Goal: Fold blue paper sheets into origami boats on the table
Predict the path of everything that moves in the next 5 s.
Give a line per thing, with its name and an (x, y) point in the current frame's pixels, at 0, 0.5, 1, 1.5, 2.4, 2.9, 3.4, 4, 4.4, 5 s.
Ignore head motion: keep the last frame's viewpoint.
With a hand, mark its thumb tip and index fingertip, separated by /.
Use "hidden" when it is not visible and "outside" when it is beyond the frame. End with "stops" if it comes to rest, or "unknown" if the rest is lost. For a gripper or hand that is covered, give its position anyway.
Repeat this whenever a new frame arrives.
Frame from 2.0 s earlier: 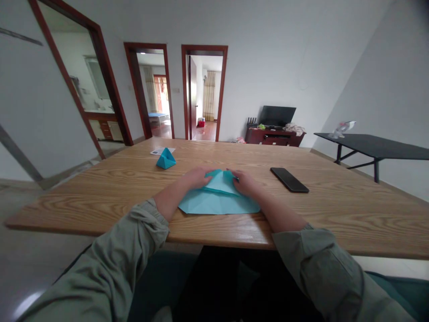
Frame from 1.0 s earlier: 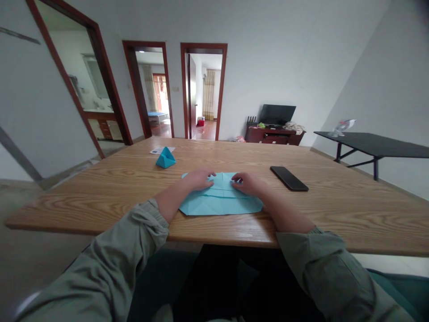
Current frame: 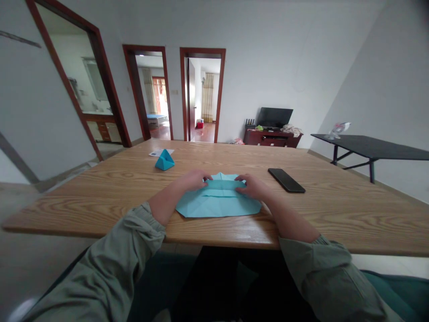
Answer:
folded light blue origami paper: (221, 186) (222, 186) (221, 185) (226, 165) (218, 182) stops
left hand: (207, 185)/(213, 181) (204, 183)/(209, 177) (207, 191)/(204, 185) (204, 161)/(203, 156) (208, 178)/(209, 175) (199, 191)/(204, 182) (204, 194)/(200, 188) (200, 183)/(204, 179) (203, 187)/(204, 185) (209, 179)/(207, 180)
right hand: (238, 189)/(235, 181) (241, 184)/(238, 180) (235, 189)/(237, 183) (244, 168)/(241, 173) (242, 185)/(236, 181) (243, 191)/(235, 184) (240, 185)/(239, 182) (238, 182)/(237, 184) (236, 185)/(233, 183) (223, 188)/(220, 180)

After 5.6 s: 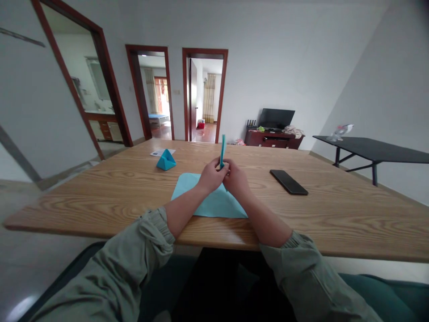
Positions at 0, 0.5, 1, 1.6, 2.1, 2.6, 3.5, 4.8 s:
folded light blue origami paper: (223, 154) (217, 159) (222, 173) (222, 187) (223, 189) (222, 191) (232, 173) (223, 168)
left hand: (229, 166)/(228, 157) (215, 166)/(214, 160) (212, 166)/(217, 162) (217, 195)/(218, 184) (219, 182)/(214, 190) (219, 193)/(217, 183) (221, 169)/(212, 155) (221, 170)/(215, 155)
right hand: (224, 170)/(222, 162) (226, 168)/(224, 165) (232, 167)/(226, 160) (230, 194)/(225, 183) (229, 184)/(232, 194) (223, 193)/(222, 187) (237, 169)/(235, 167) (234, 171)/(233, 175)

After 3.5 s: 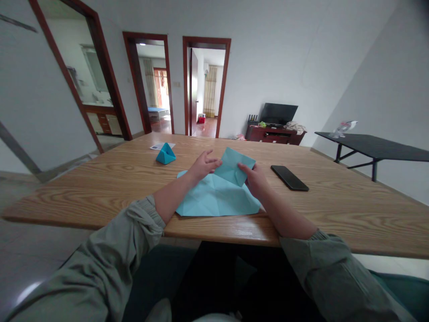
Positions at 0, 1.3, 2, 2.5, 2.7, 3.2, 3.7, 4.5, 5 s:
folded light blue origami paper: (233, 167) (224, 162) (225, 164) (226, 161) (229, 162) (226, 164) (227, 164) (224, 170) (231, 166)
left hand: (222, 163)/(213, 150) (222, 164)/(216, 149) (223, 162)/(222, 165) (230, 173)/(230, 162) (231, 174)/(231, 162) (228, 176)/(229, 162) (218, 168)/(225, 159) (223, 169)/(224, 159) (222, 172)/(227, 156)
right hand: (238, 164)/(236, 162) (235, 165)/(234, 169) (234, 169)/(230, 158) (225, 175)/(226, 162) (226, 178)/(228, 161) (228, 176)/(227, 160) (224, 166)/(224, 163) (226, 166)/(224, 160) (230, 165)/(228, 164)

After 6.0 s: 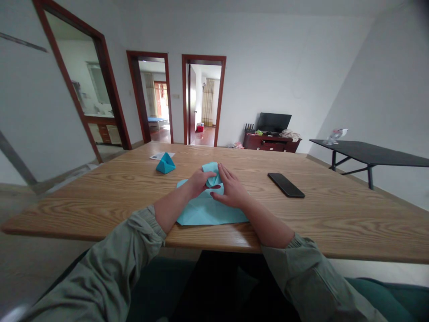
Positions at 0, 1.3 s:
folded light blue origami paper: (212, 174) (220, 185)
left hand: (218, 174)/(220, 169) (217, 181)/(220, 180)
right hand: (213, 194)/(218, 165) (224, 182)/(223, 180)

